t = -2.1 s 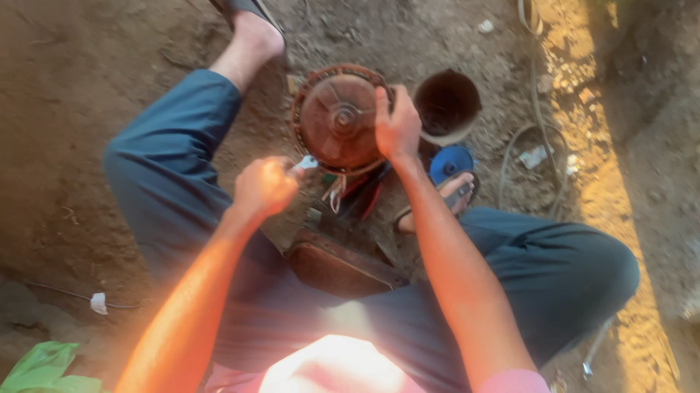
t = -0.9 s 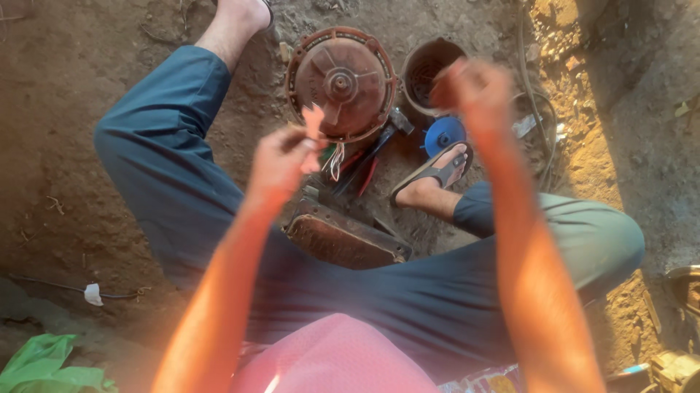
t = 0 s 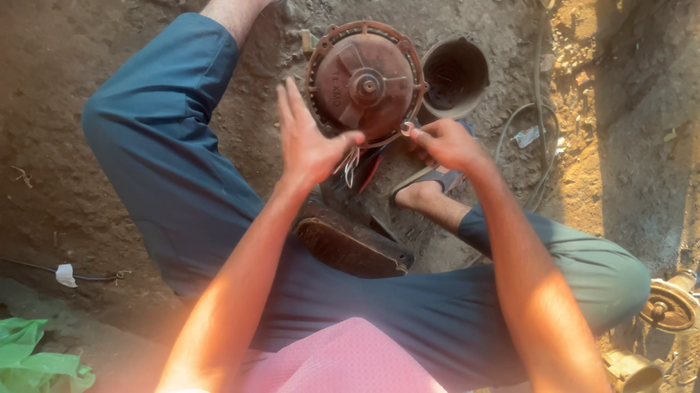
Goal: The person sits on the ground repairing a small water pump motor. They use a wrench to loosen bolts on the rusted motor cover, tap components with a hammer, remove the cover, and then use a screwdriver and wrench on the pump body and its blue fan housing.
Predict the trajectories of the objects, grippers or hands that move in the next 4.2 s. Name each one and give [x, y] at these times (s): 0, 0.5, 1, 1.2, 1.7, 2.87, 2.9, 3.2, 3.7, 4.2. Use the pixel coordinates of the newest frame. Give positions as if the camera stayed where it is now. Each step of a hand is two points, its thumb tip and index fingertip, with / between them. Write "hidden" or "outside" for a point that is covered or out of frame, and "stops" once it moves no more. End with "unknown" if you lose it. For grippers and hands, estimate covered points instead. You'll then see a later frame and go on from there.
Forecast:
small open-ended wrench: [413, 132] [410, 140] [425, 129] [419, 128] [415, 137] [410, 132] [410, 133] [409, 140] [401, 156] [396, 168]
left hand: [358, 136]/[288, 79] [367, 153]/[299, 92] [368, 151]/[300, 91] [367, 152]/[299, 92] [366, 152]/[302, 91] [364, 150]/[300, 91] [364, 150]/[300, 91] [368, 154]/[302, 99] [364, 148]/[301, 95] [359, 161]/[302, 114]
right hand: [412, 130]/[414, 145] [407, 138]/[408, 168] [425, 127]/[431, 133] [419, 127]/[429, 128] [413, 134]/[418, 150] [406, 127]/[405, 146] [407, 128]/[406, 149] [405, 133]/[405, 157] [423, 124]/[390, 135] [423, 136]/[387, 134]

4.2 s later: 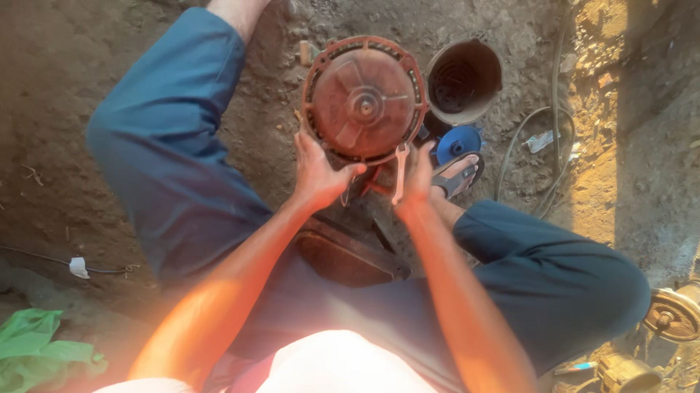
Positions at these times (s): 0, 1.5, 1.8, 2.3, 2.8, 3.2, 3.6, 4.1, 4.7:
water pump motor with rusted end cover: [364, 100] [344, 104] [352, 93] [354, 98] [351, 85] [364, 89] [355, 89] [353, 91] [358, 94]
small open-ended wrench: [400, 174] [369, 164] [378, 145] [380, 143] [382, 141] [394, 147] [386, 153] stops
left hand: [362, 168]/[305, 118] [280, 76]/[309, 71] [290, 60]/[318, 53] [283, 53]/[308, 49] [276, 60]/[302, 48] [292, 74]/[307, 80] [286, 79]/[297, 92] [282, 81]/[296, 88] [305, 69]/[272, 51]
right hand: [430, 143]/[393, 137] [383, 148]/[370, 138] [382, 131]/[378, 122] [380, 98]/[368, 89] [393, 131]/[372, 120] [391, 153]/[371, 169] [380, 160]/[365, 174] [376, 161]/[360, 176] [373, 159]/[358, 174]

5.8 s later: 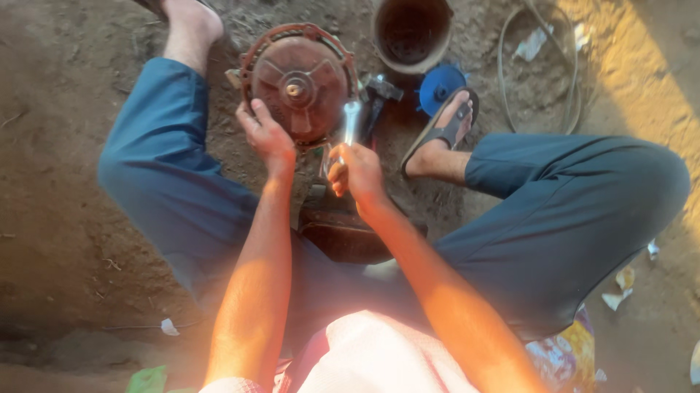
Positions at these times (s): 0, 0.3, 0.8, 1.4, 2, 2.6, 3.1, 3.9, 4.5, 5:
water pump motor with rusted end cover: [297, 86] [295, 92] [297, 91] [301, 86] [305, 94] [297, 102] [301, 96] [302, 92] [305, 93] [302, 87]
small open-ended wrench: [350, 127] [346, 132] [349, 130] [360, 137] [334, 114] [317, 120] [316, 121] [307, 120] [398, 164] [383, 164]
left hand: [251, 94]/[244, 89] [250, 102]/[244, 97] [252, 101]/[245, 95] [255, 96]/[248, 90] [261, 106]/[253, 98] [253, 117]/[247, 109] [257, 113]/[249, 106] [256, 108]/[248, 103] [261, 107]/[253, 101] [258, 98]/[250, 95]
right hand: [345, 148]/[335, 159] [339, 146]/[340, 160] [342, 145]/[345, 161] [360, 158]/[362, 157] [351, 119]/[353, 129] [335, 123]/[338, 134] [328, 129]/[334, 143] [309, 127]/[312, 147] [396, 157]/[401, 169] [440, 84]/[432, 111]

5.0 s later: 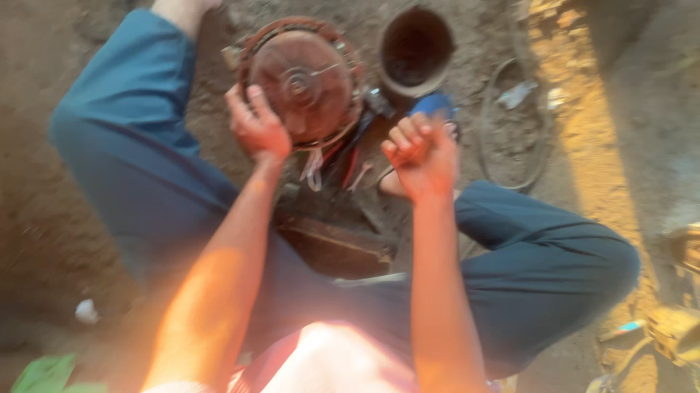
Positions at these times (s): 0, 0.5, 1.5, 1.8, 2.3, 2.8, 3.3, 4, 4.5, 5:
water pump motor with rusted end cover: [300, 84] [293, 83] [297, 70] [297, 69] [222, 65] [243, 67] [243, 73] [251, 78] [299, 79] [294, 94]
left hand: [252, 84]/[242, 79] [251, 80]/[242, 74] [250, 62]/[244, 59] [244, 54]/[237, 52] [163, 37]/[166, 55] [154, 58]/[172, 69] [159, 65]/[177, 72] [172, 81]/[198, 86] [222, 65]/[247, 68] [217, 83]/[234, 100]
right hand: [437, 116]/[426, 140] [663, 218]/[580, 266] [355, 26]/[362, 52] [329, 16]/[357, 28] [236, 26]/[262, 32] [310, 46]/[336, 47] [306, 59]/[314, 77] [317, 65]/[327, 79] [357, 57]/[368, 75] [353, 83]/[364, 96]

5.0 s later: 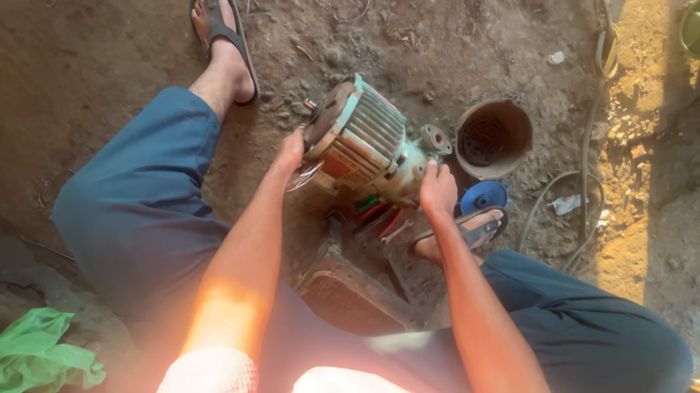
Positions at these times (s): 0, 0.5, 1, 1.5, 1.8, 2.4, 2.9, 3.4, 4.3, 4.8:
water pump motor with rusted end cover: [370, 142] [355, 171] [353, 170] [367, 155] [372, 153] [390, 153] [385, 155] stops
blue plastic fan: [483, 199] [483, 199] [483, 199] [483, 199] [483, 199] [483, 199] [477, 206] [530, 180] stops
left hand: [303, 110]/[310, 126] [311, 133]/[298, 122] [306, 135]/[294, 126] [322, 134]/[298, 126] [369, 142]/[322, 120] [369, 128]/[343, 105] [350, 145]/[340, 127] stops
right hand: [431, 152]/[433, 164] [395, 187]/[409, 190] [415, 172]/[409, 188] [431, 136]/[445, 152] [475, 145]/[474, 153] [504, 199]/[500, 206] [476, 197]/[498, 189] [471, 141]/[471, 143] [454, 153]/[455, 162] [449, 170]/[444, 176]

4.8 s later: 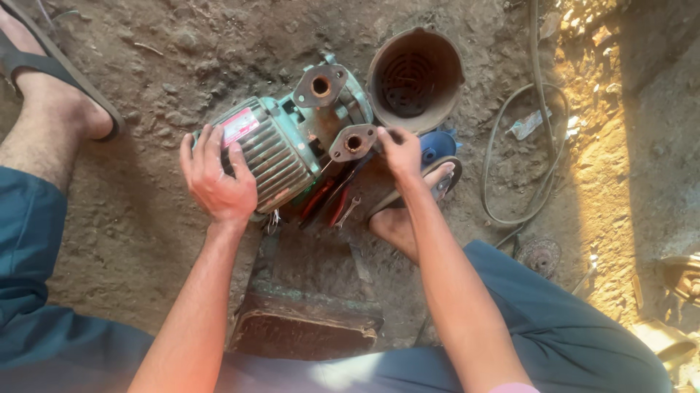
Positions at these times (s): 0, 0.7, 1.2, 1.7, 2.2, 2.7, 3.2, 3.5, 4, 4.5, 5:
blue plastic fan: [437, 146] [417, 155] [475, 115] [189, 196] outside outside [13, 343] [157, 319] [173, 272] [180, 289] [190, 285]
thin metal pin: hidden hidden hidden hidden hidden [424, 80] [389, 90] [399, 144] [381, 156] [388, 148] [376, 152]
left hand: [234, 146]/[219, 126] [239, 143]/[222, 124] [248, 134]/[230, 117] [274, 116]/[266, 107] [259, 111]/[248, 116] [260, 118]/[250, 121] [228, 119]/[225, 118] [236, 141]/[227, 130] [231, 137]/[205, 118] [224, 142]/[204, 111] [234, 151]/[202, 119]
right hand: [382, 124]/[379, 130] [444, 142]/[455, 129] [524, 97]/[533, 89] [356, 88]/[363, 81] [441, 70]/[449, 63] [428, 84]/[434, 74] [407, 104]/[404, 91] [417, 157]/[414, 144] [394, 170]/[391, 158] [405, 167]/[402, 156] [393, 166]/[389, 155]

